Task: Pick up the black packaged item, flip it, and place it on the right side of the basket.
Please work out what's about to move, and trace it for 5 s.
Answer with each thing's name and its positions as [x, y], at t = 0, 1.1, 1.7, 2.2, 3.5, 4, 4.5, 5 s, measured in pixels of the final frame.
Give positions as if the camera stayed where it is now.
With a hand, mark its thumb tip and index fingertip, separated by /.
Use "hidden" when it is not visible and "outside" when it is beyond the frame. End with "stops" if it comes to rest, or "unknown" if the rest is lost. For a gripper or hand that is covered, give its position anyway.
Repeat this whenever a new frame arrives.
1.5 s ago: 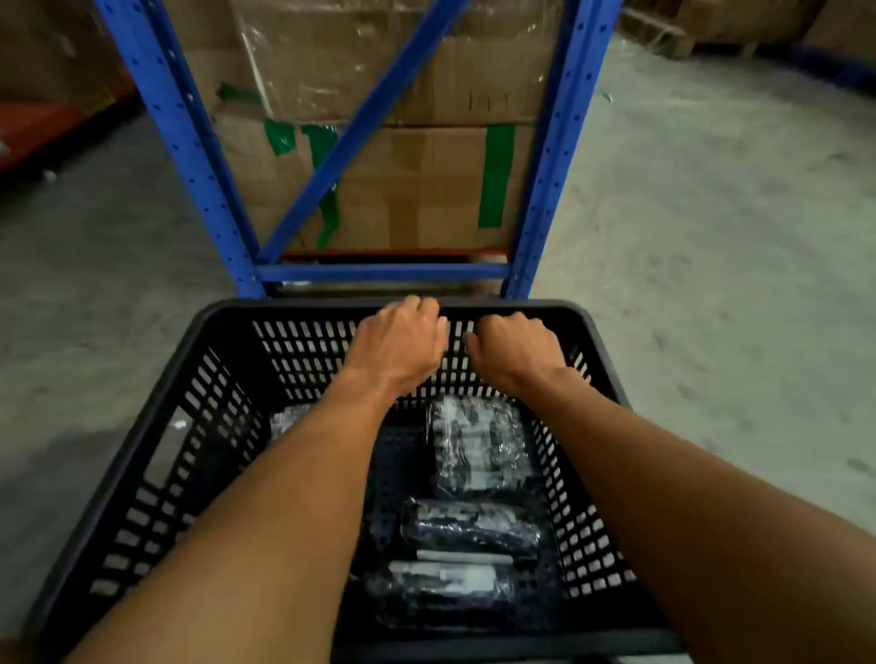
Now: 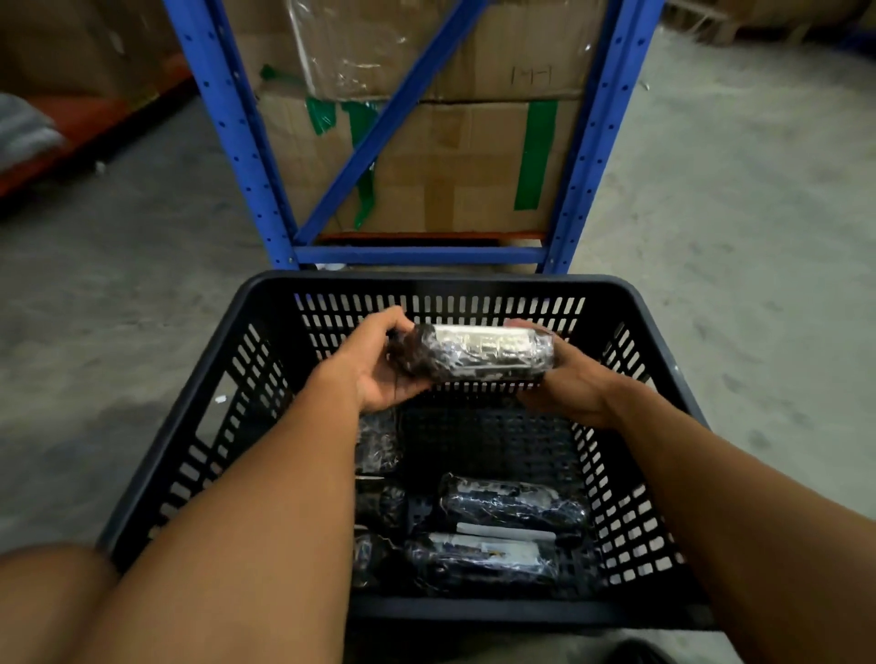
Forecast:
black plastic-wrapped package with white label: [472, 353] [499, 426] [496, 434] hidden [502, 484] stops
black plastic-wrapped package with white label: [512, 507] [512, 507] [512, 507] [517, 439] [504, 407] [506, 417] stops
left hand: [418, 334]/[428, 343] [465, 422]/[448, 401] [465, 434]/[437, 435] [461, 410]/[448, 428] [470, 422]/[456, 415] [471, 444]/[466, 434] [476, 434]/[452, 425] [484, 433]/[459, 429]
right hand: [514, 385]/[498, 329] [523, 432]/[535, 421] [520, 437]/[541, 443] [536, 413]/[548, 449] [525, 426]/[543, 425] [532, 429]/[526, 431] [527, 416]/[532, 428] [519, 419]/[532, 439]

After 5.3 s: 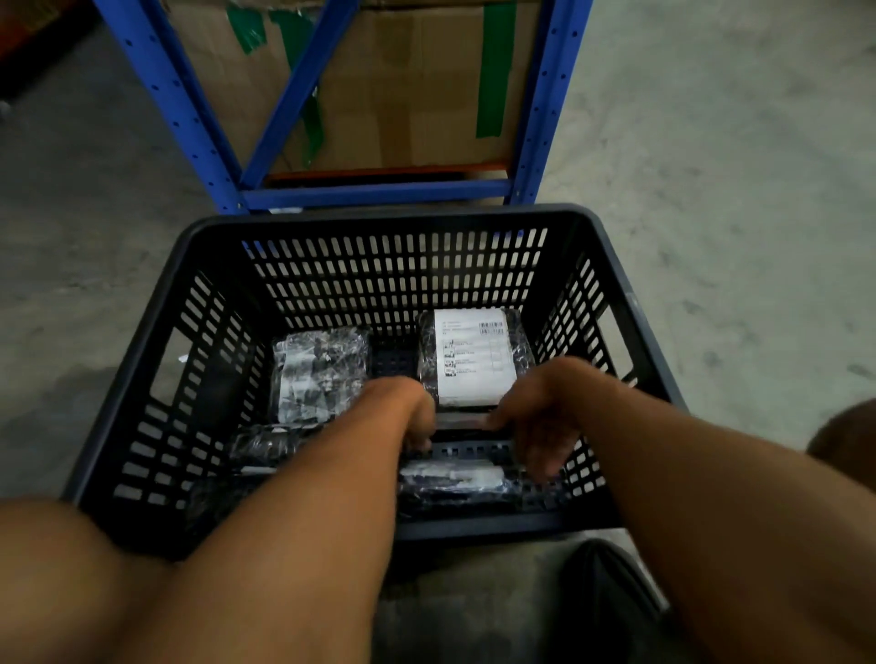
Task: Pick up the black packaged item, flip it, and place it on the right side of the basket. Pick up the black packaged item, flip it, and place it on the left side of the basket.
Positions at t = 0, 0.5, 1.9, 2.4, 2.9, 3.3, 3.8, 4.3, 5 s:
black plastic-wrapped package with white label: [458, 485] [466, 435] [471, 317] [479, 333] stops
black plastic-wrapped package with white label: [319, 375] [319, 375] [319, 375] [319, 375] [319, 375] [297, 366] [309, 363] [293, 325] [261, 213]
left hand: [425, 444]/[410, 451] [418, 408]/[410, 418] [440, 343]/[430, 329] [444, 356]/[438, 347] [332, 320]/[312, 311] [289, 354]/[275, 355] [322, 370]/[284, 367] [269, 257]/[284, 307] [224, 246]/[261, 229]
right hand: [481, 427]/[529, 453] [510, 418]/[526, 445] [494, 330]/[507, 336] [490, 350]/[520, 341] [462, 265]/[469, 269] [342, 353]/[361, 355] [335, 378]/[366, 374] [302, 326]/[349, 306] [379, 244]/[384, 154]

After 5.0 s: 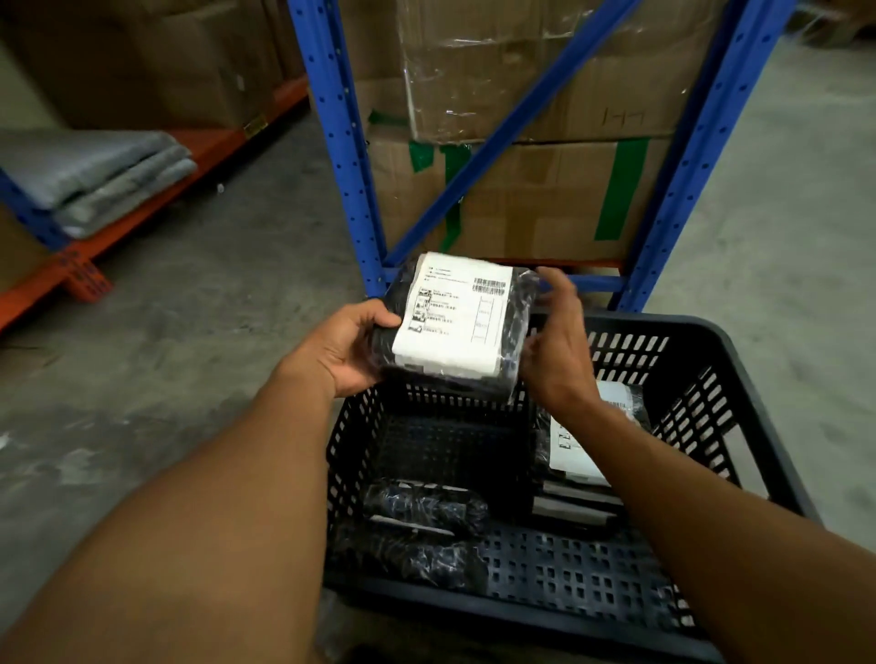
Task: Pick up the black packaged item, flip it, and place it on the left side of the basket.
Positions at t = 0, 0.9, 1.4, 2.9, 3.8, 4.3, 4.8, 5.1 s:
black plastic-wrapped package with white label: [456, 323] [437, 422] [439, 433] [439, 464] hidden hidden hidden hidden
black plastic-wrapped package with white label: [424, 508] [424, 508] [424, 508] [469, 362] [434, 438] [433, 412] stops
left hand: [400, 330]/[425, 318] [417, 439]/[402, 427] [410, 449]/[400, 438] [415, 277]/[426, 346] [422, 440]/[407, 434] [421, 419]/[411, 417] [414, 422]/[403, 420] [419, 425]/[392, 427]
right hand: [514, 338]/[533, 269] [445, 444]/[477, 420] [450, 450]/[479, 430] [540, 285]/[516, 344] [450, 459]/[464, 457] [449, 431]/[472, 438] [450, 432]/[478, 437] [445, 439]/[474, 455]

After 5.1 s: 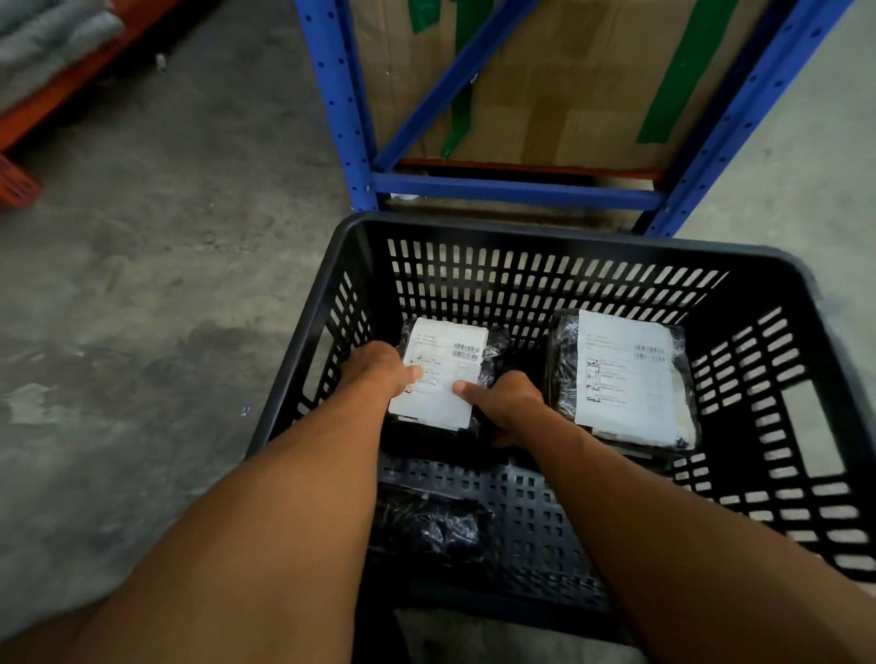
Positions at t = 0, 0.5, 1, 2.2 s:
black plastic-wrapped package with white label: [442, 375] [458, 410] [458, 410] hidden
black plastic-wrapped package with white label: [430, 527] [433, 528] [521, 305] [445, 361]
left hand: [422, 370]/[389, 370] [410, 478]/[380, 470] [444, 139]/[433, 258] [403, 362]/[414, 356]
right hand: [452, 386]/[483, 402] [492, 560]/[432, 492] [596, 216]/[536, 277] [452, 359]/[485, 349]

